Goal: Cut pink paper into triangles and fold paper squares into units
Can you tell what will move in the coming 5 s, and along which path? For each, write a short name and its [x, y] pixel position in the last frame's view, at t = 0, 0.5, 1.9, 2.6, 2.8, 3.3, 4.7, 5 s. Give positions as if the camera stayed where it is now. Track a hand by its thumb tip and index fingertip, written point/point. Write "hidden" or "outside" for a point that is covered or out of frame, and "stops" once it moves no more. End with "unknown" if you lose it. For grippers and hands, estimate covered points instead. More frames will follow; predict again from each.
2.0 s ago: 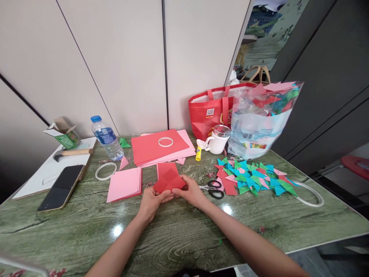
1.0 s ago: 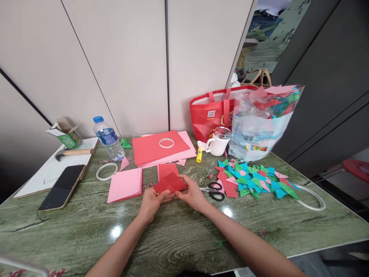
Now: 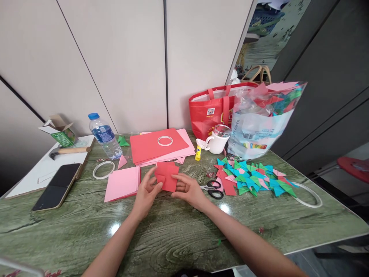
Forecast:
red folded origami paper: [167, 178] [172, 180] [173, 180] [173, 180] [172, 182] [172, 188] [172, 178] [173, 178]
left hand: [163, 182]/[158, 167] [165, 185]/[166, 176] [172, 192]/[171, 180] [171, 192]/[170, 181] [170, 191]/[169, 180] [166, 189]/[165, 177] [168, 188]/[167, 176] [171, 191]/[168, 176]
right hand: [172, 198]/[171, 177] [172, 193]/[171, 185] [173, 188]/[172, 186] [173, 190]/[174, 185] [176, 187]/[181, 179] [177, 184]/[174, 181] [173, 187]/[177, 186] [173, 187]/[178, 185]

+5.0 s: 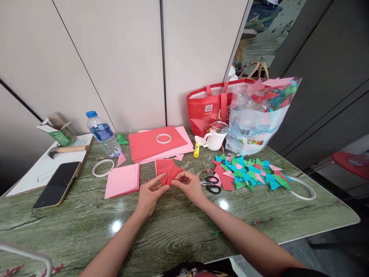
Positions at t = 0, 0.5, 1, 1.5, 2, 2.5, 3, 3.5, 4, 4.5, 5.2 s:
left hand: [170, 186]/[166, 173] [168, 184]/[165, 173] [168, 185]/[165, 173] [166, 182]/[166, 173] [167, 182]/[164, 179] [171, 185]/[171, 191] [170, 184]/[172, 192] [173, 187]/[172, 193] [168, 184]/[166, 190] [174, 189]/[174, 195] [173, 189]/[173, 198]
right hand: [172, 182]/[176, 181] [171, 185]/[176, 181] [171, 184]/[176, 181] [172, 184]/[171, 182] [171, 185]/[173, 183] [170, 186]/[171, 183] [171, 185]/[169, 182] [172, 184]/[169, 180] [170, 188]/[167, 185] [171, 186]/[168, 184] [173, 190]/[171, 179]

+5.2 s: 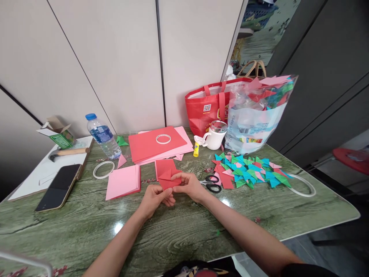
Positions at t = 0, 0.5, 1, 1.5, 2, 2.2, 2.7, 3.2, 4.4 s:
red folded origami paper: [170, 179] [173, 188] [173, 187] [174, 192] [171, 191] [169, 183] [168, 185] [168, 187] [169, 179]
left hand: [173, 189]/[174, 198] [174, 197]/[166, 208] [170, 184]/[173, 189] [173, 186]/[175, 190] [169, 184]/[171, 185] [166, 181]/[163, 169] [166, 183]/[167, 176] [169, 187]/[168, 176] [170, 188]/[168, 174]
right hand: [173, 190]/[171, 179] [179, 177]/[175, 174] [174, 182]/[171, 180] [173, 183]/[173, 177] [172, 185]/[173, 183] [173, 182]/[173, 179] [174, 191]/[171, 185] [174, 198]/[174, 191] [172, 184]/[176, 182]

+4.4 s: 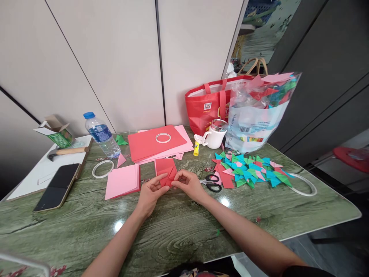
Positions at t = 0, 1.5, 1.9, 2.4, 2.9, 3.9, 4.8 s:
left hand: [170, 188]/[167, 174] [168, 184]/[165, 173] [169, 185]/[166, 174] [167, 183]/[168, 176] [171, 189]/[169, 177] [173, 186]/[173, 194] [173, 187]/[173, 193]
right hand: [172, 184]/[175, 181] [174, 185]/[173, 179] [174, 186]/[173, 180] [173, 184]/[173, 182] [173, 182]/[172, 180] [172, 187]/[167, 178] [173, 187]/[168, 178]

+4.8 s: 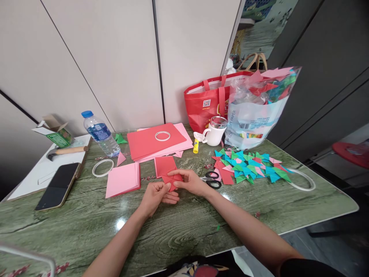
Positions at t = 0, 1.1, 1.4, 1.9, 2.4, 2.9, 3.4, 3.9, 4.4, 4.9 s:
left hand: [173, 184]/[173, 190] [171, 181]/[171, 193] [171, 181]/[172, 195] [172, 182]/[178, 194] [170, 181]/[166, 174] [170, 183]/[170, 178] stops

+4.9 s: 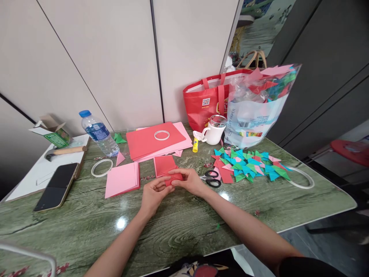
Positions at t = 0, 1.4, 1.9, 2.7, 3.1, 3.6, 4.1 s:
red folded origami paper: [174, 178] [171, 179] [167, 174] [167, 178] [167, 180] [168, 177] [167, 173]
left hand: [174, 188]/[171, 179] [171, 186]/[167, 178] [168, 182]/[163, 174] [167, 181]/[166, 174] [163, 177]/[163, 173] [165, 179]/[165, 177] [165, 182]/[167, 179]
right hand: [172, 184]/[168, 174] [180, 188]/[166, 173] [173, 179]/[175, 177] [173, 180]/[171, 176] [174, 180]/[169, 174] [175, 177]/[173, 173] [173, 181]/[173, 178]

